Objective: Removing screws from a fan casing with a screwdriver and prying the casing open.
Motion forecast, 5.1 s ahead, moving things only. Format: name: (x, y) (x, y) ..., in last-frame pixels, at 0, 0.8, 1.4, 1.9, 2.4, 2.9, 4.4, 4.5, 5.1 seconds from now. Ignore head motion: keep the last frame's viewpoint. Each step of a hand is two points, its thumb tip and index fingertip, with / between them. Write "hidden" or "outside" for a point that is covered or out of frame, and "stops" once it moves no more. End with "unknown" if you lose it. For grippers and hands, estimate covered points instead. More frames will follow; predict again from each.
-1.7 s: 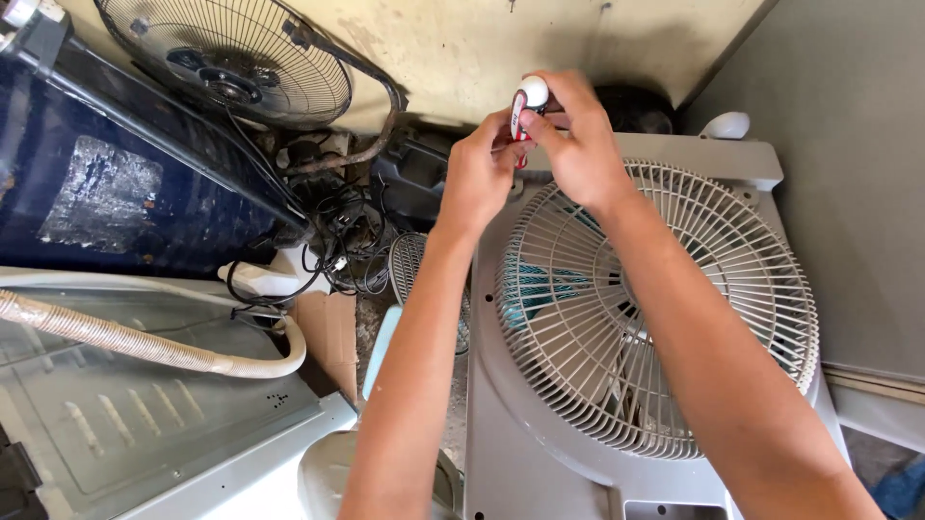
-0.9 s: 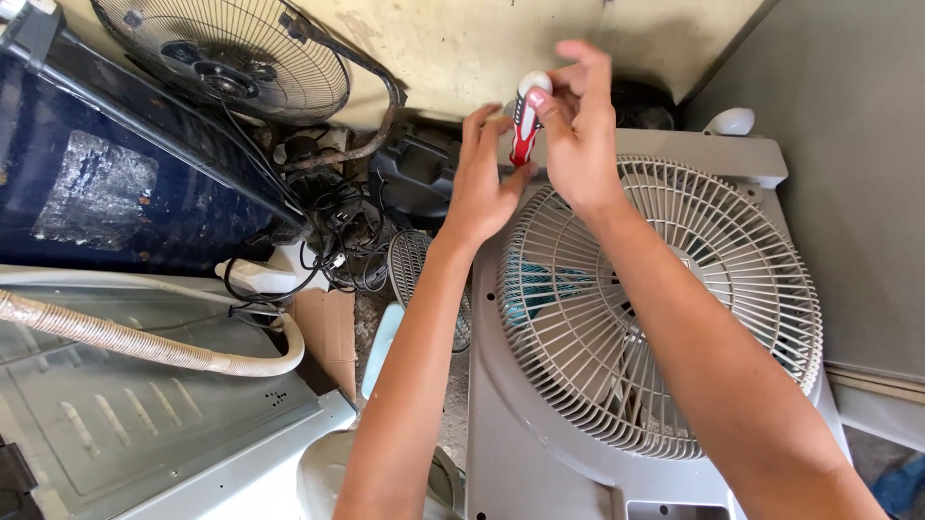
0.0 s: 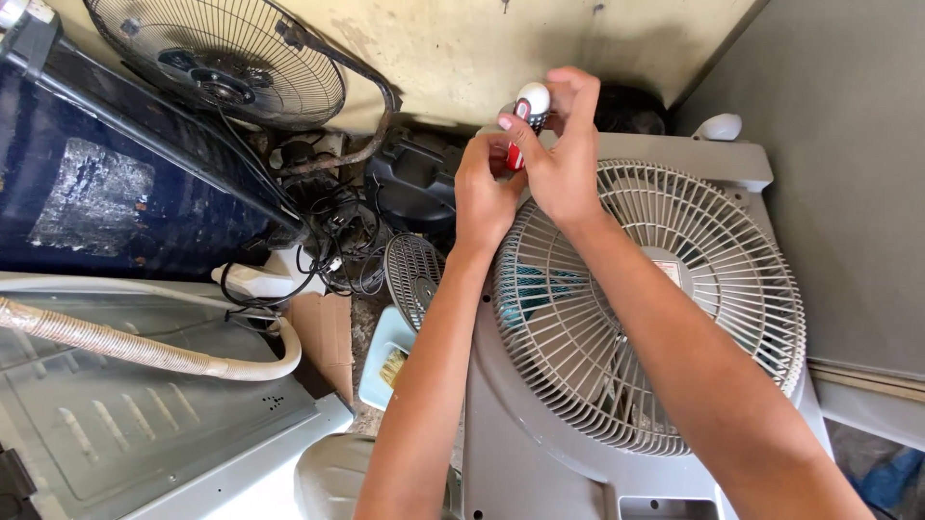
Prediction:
screwdriver with stars-and-stripes handle: (520, 142) (509, 151) (517, 141) (516, 141) (519, 146) (512, 141) (504, 149) (501, 147) (508, 141)
left hand: (529, 171)/(512, 147) (524, 178)/(507, 155) (523, 174)/(504, 162) (527, 174)/(506, 156) (518, 181)/(517, 149) (510, 172)/(507, 148) (514, 180)/(500, 162) (514, 175)/(497, 151) (503, 183)/(506, 157)
right hand: (504, 124)/(551, 76) (502, 131)/(528, 94) (493, 138)/(535, 90) (500, 137)/(540, 96) (504, 129)/(536, 86) (505, 129)/(531, 72) (484, 138)/(512, 87) (494, 135)/(528, 77) (501, 136)/(527, 82)

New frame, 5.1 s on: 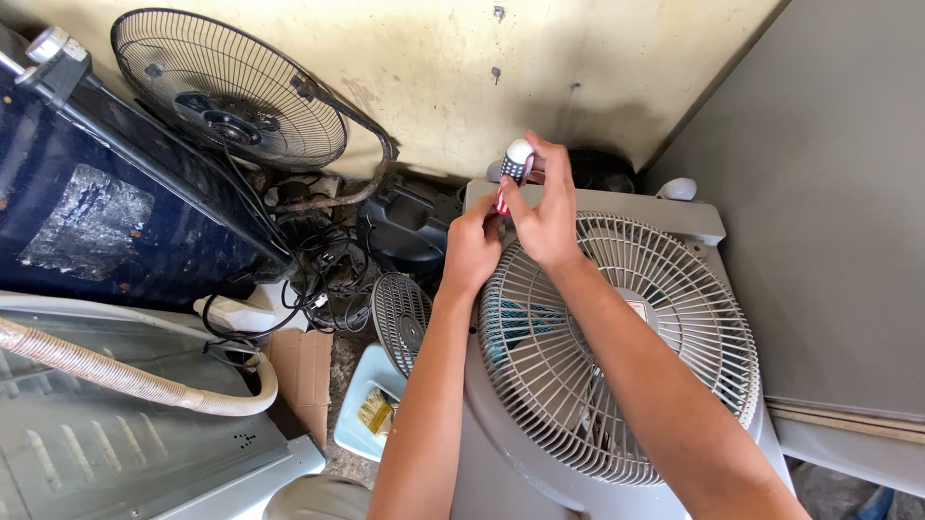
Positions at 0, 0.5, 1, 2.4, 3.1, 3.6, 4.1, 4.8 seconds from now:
left hand: (499, 221)/(504, 199) (505, 213)/(500, 188) (485, 218)/(501, 187) (494, 222)/(499, 194) (493, 218)/(503, 196) (504, 208)/(503, 189) (509, 214)/(505, 196) (470, 205)/(484, 179)
right hand: (501, 180)/(527, 137) (500, 176)/(527, 131) (505, 178)/(529, 133) (499, 176)/(514, 139) (501, 181)/(513, 133) (506, 184)/(517, 132) (491, 178)/(506, 143) (492, 171)/(511, 139)

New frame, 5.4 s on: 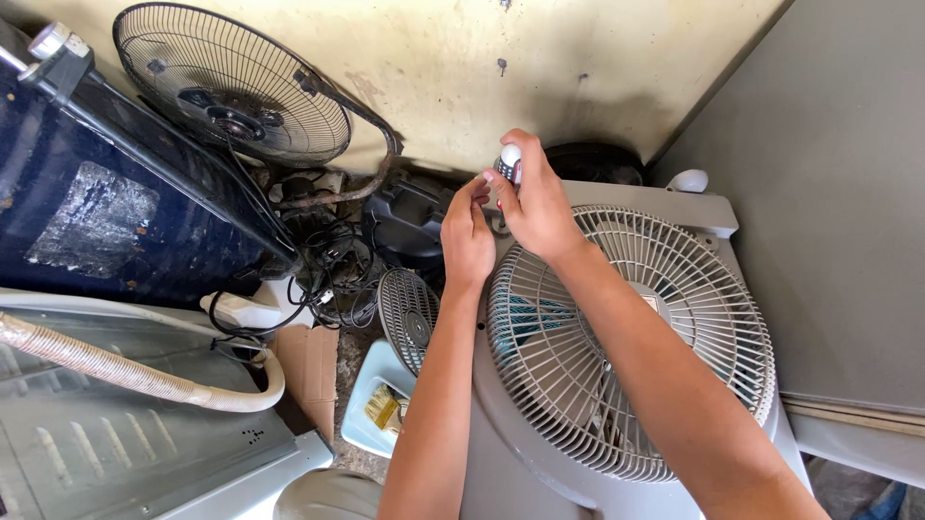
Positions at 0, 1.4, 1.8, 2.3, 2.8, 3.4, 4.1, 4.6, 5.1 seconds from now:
left hand: (471, 201)/(486, 177) (520, 211)/(497, 196) (515, 216)/(498, 195) (510, 214)/(504, 193) (507, 217)/(506, 194) (483, 221)/(500, 182) (491, 221)/(507, 201) (496, 222)/(507, 194) (515, 210)/(509, 185)
right hand: (487, 171)/(506, 142) (495, 164)/(508, 130) (494, 171)/(504, 127) (501, 165)/(509, 127) (494, 170)/(508, 124) (502, 161)/(525, 122) (489, 178)/(501, 137) (497, 171)/(513, 136) (499, 170)/(505, 134)

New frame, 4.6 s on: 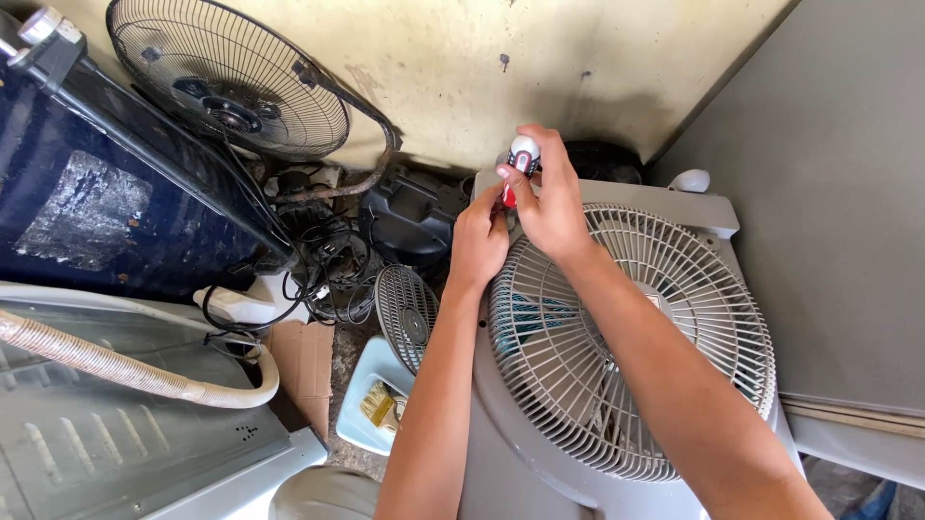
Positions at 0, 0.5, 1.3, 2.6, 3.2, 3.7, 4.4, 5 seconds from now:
left hand: (498, 216)/(510, 188) (519, 205)/(513, 180) (524, 208)/(504, 184) (521, 207)/(504, 170) (516, 210)/(510, 187) (510, 205)/(504, 183) (517, 210)/(502, 190) (489, 215)/(501, 169)

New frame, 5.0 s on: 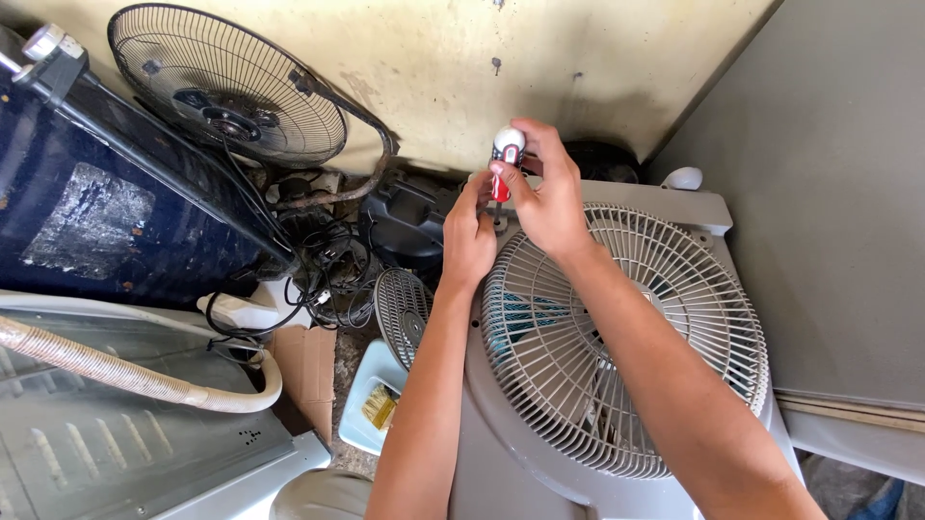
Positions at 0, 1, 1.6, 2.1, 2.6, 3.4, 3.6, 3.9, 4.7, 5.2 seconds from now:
left hand: (482, 216)/(493, 170) (488, 213)/(502, 178) (501, 207)/(502, 180) (499, 202)/(494, 175) (502, 201)/(497, 172) (505, 200)/(499, 174) (507, 202)/(498, 185) (515, 199)/(495, 171) (516, 204)/(497, 179) (520, 205)/(495, 187)
right hand: (492, 162)/(514, 121) (510, 163)/(529, 128) (508, 158)/(515, 117) (503, 161)/(505, 123) (512, 154)/(529, 122) (498, 161)/(514, 123) (496, 163)/(504, 123) (503, 151)/(516, 117) stops

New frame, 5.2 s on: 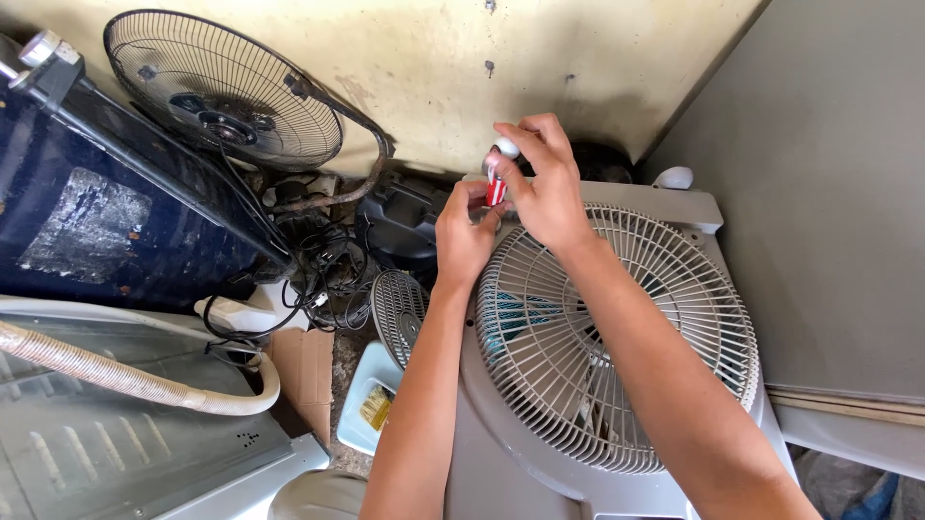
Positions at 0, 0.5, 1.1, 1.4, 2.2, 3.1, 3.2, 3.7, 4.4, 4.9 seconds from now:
screwdriver with stars-and-stripes handle: (497, 182) (497, 182) (497, 175) (498, 182) (515, 167) (552, 158) (558, 160) (523, 164) (641, 114) (827, 350)
left hand: (516, 206)/(492, 188) (512, 206)/(490, 187) (502, 210)/(495, 182) (514, 207)/(490, 184) (486, 204)/(493, 171) (477, 214)/(471, 195) (415, 232)/(402, 218) (386, 394)/(380, 390) (384, 352)/(394, 321) outside/(456, 434)
right hand: (491, 156)/(497, 131) (490, 155)/(504, 133) (502, 155)/(509, 129) (491, 161)/(511, 125) (508, 151)/(538, 107) (561, 141)/(609, 100) (580, 142)/(621, 108) (544, 137)/(565, 112) (693, 68)/(676, 76) (764, 311)/(778, 292)

